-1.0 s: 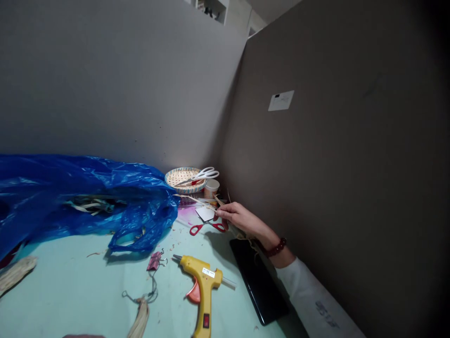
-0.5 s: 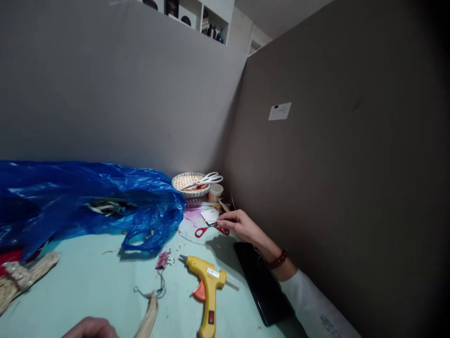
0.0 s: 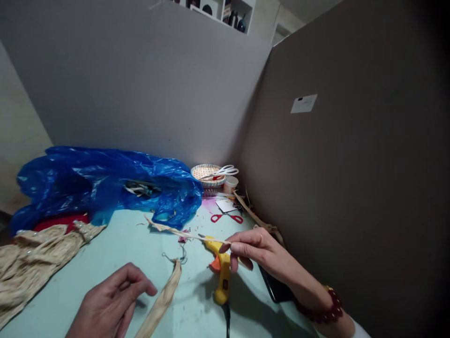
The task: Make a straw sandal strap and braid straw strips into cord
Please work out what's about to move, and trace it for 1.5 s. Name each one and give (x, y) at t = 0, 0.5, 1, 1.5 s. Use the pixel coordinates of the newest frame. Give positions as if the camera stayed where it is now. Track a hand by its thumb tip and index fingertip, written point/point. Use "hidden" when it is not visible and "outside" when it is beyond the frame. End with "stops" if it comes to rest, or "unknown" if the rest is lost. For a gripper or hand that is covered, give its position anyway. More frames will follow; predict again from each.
thin straw strip: (184, 234) (132, 301) (99, 309) (223, 190)
left hand: (150, 275)/(149, 293) (151, 303)/(153, 312) (136, 295)/(144, 314) (125, 271)/(126, 269)
right hand: (229, 245)/(227, 269) (183, 315)/outside outside (234, 211)/(234, 217)

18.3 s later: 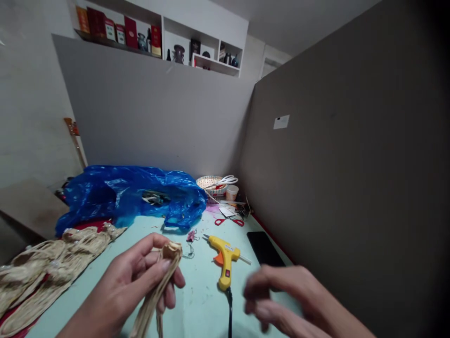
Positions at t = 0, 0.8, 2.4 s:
wide flat straw husk strip: (156, 286) (196, 263) (180, 254)
left hand: (184, 254)/(179, 259) (203, 246)/(201, 241) (188, 241)/(185, 251)
right hand: (258, 313)/(249, 304) (203, 225)/(208, 230) (199, 242)/(200, 249)

